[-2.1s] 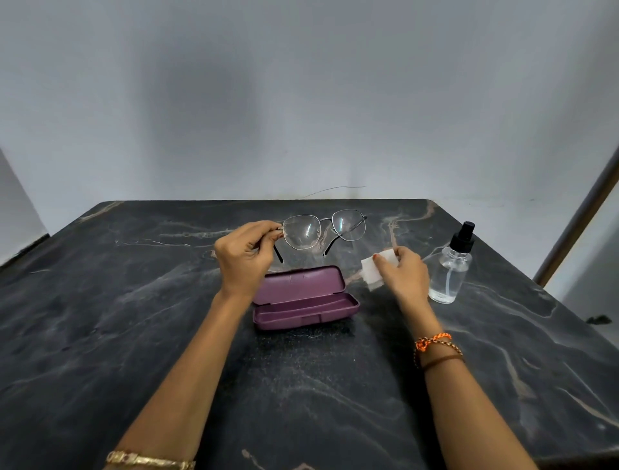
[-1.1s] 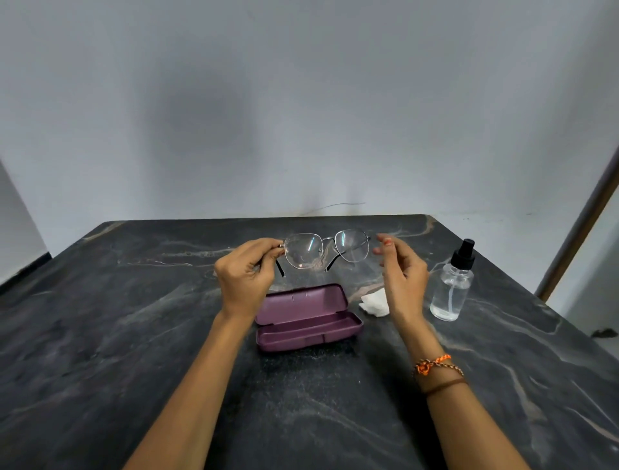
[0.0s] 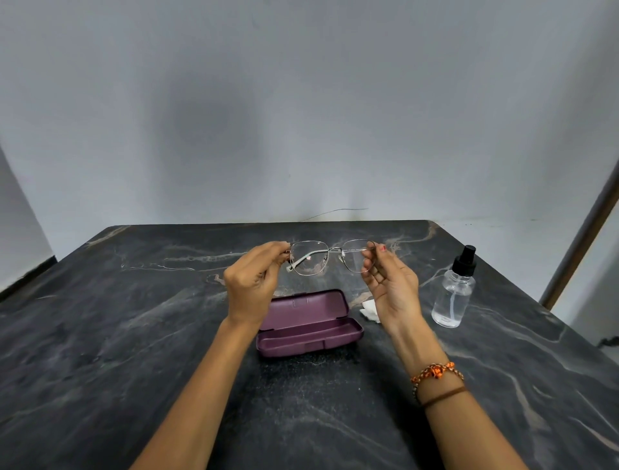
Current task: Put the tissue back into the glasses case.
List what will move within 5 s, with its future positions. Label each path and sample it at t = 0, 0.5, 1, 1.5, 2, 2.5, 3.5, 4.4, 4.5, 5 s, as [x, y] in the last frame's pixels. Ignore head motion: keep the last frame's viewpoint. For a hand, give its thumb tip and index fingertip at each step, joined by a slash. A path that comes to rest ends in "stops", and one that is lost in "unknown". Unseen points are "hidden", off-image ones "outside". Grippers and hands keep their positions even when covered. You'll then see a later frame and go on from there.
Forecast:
metal-framed eyeglasses: [332, 257] [327, 254] [323, 255] [315, 259] [210, 295] [165, 363] [172, 366] stops
left hand: [280, 257]/[283, 243] [275, 245]/[272, 228] [285, 243]/[277, 231] [278, 248]/[272, 240] [161, 287]/[162, 285] [119, 355]/[119, 356] [126, 352]/[127, 346] [302, 290]/[301, 289] [322, 287]/[317, 286] [311, 280]/[304, 286]
right hand: [375, 246]/[368, 245] [367, 252]/[361, 250] [362, 254]/[359, 249] [355, 260]/[352, 255] [266, 282]/[259, 286] [221, 347]/[210, 356] [218, 348]/[229, 329] [367, 267]/[365, 254] [378, 274]/[373, 264] [369, 310]/[376, 307]

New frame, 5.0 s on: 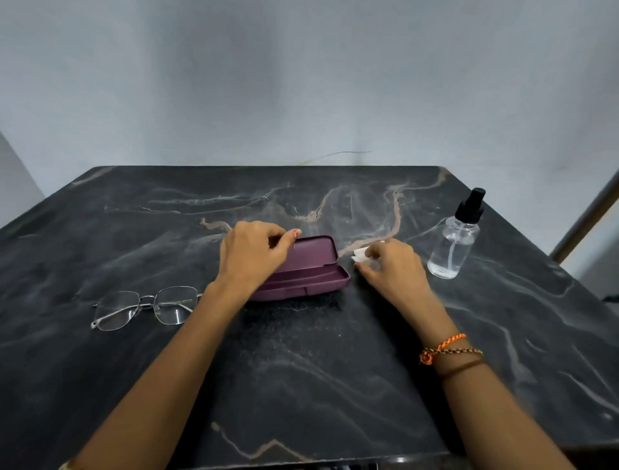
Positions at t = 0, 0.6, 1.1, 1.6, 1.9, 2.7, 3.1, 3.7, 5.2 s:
white tissue: [364, 256] [370, 238] [303, 208] [298, 214] [294, 218] [291, 253] [288, 275] [284, 285] [283, 287]
purple glasses case: [301, 269] [301, 269] [301, 269] [301, 269] [301, 269] [301, 269] [301, 269] [301, 269] [288, 270]
left hand: [296, 224]/[289, 231] [303, 213]/[310, 213] [301, 206]/[308, 204] [303, 216]/[308, 221] [291, 215]/[297, 222] [259, 242]/[260, 239] [255, 275]/[256, 267] [256, 297]/[256, 287] [255, 284]/[230, 283]
right hand: [360, 259]/[369, 256] [379, 220]/[372, 232] [308, 208]/[306, 204] [299, 226]/[302, 212] [314, 213]/[310, 213] [335, 244]/[329, 238] [331, 264]/[328, 255] [329, 278]/[329, 271] [330, 282]/[340, 254]

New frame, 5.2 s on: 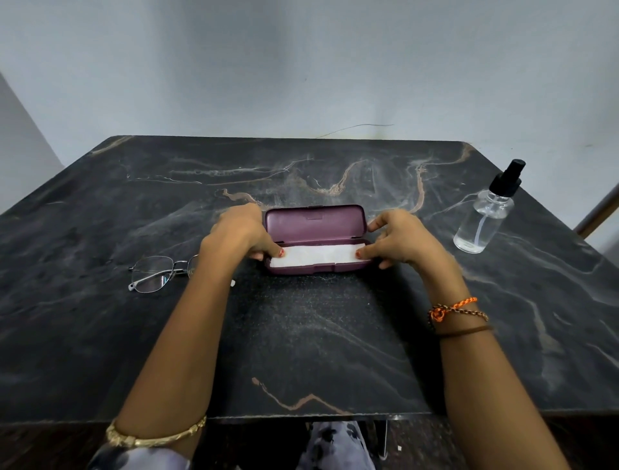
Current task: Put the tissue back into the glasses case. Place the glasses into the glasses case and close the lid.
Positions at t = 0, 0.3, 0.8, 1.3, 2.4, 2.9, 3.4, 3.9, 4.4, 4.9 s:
metal-framed eyeglasses: [180, 272] [180, 272] [180, 272] [180, 272] [180, 272] [182, 271] [178, 272] [221, 212] [314, 216] [318, 236]
left hand: [281, 254]/[259, 251] [274, 254]/[260, 246] [277, 254]/[263, 248] [281, 234]/[262, 237] [127, 222]/[126, 230] [133, 245]/[135, 264] [134, 250]/[135, 270] [170, 194]/[175, 208] [263, 200]/[267, 213] [275, 225]/[274, 235]
right hand: [355, 254]/[365, 227] [357, 251]/[368, 234] [355, 245]/[367, 232] [344, 233]/[367, 213] [240, 241]/[245, 261] [245, 261]/[241, 269] [240, 259]/[233, 270] [287, 201]/[269, 187] [366, 216]/[361, 211] [362, 231]/[357, 228]

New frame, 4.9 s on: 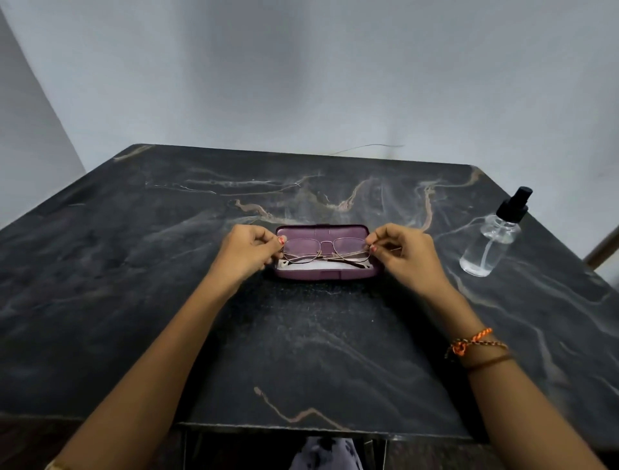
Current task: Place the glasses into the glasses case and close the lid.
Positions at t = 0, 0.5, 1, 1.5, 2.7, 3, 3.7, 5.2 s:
metal-framed eyeglasses: [326, 250] [328, 257] [326, 262] [325, 265] [324, 264] [324, 264] hidden hidden
left hand: [284, 237]/[283, 247] [299, 278]/[289, 250] [295, 273]/[289, 247] [298, 276]/[289, 250] [296, 277]/[282, 216] [297, 282]/[291, 227] [294, 289]/[289, 248] [292, 282]/[301, 251]
right hand: [369, 248]/[364, 244] [374, 259]/[368, 254] [372, 260]/[365, 255] [373, 258]/[361, 254] [361, 295]/[363, 216] [362, 289]/[370, 233] [356, 300]/[343, 253] [352, 284]/[344, 248]

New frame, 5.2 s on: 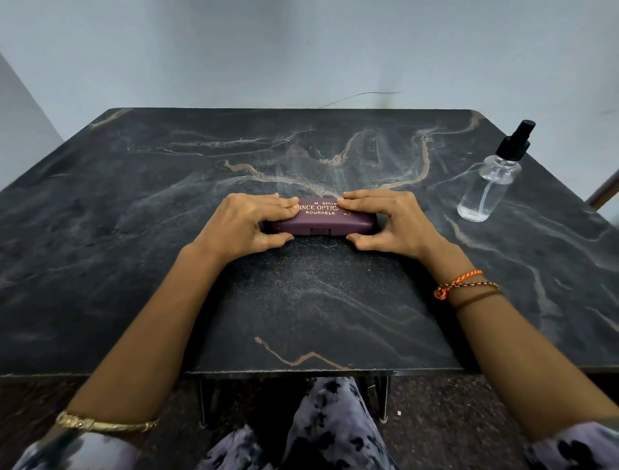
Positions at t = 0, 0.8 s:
left hand: [287, 239]/[294, 206] [319, 158]/[303, 117]
right hand: [348, 237]/[338, 201] [356, 158]/[393, 107]

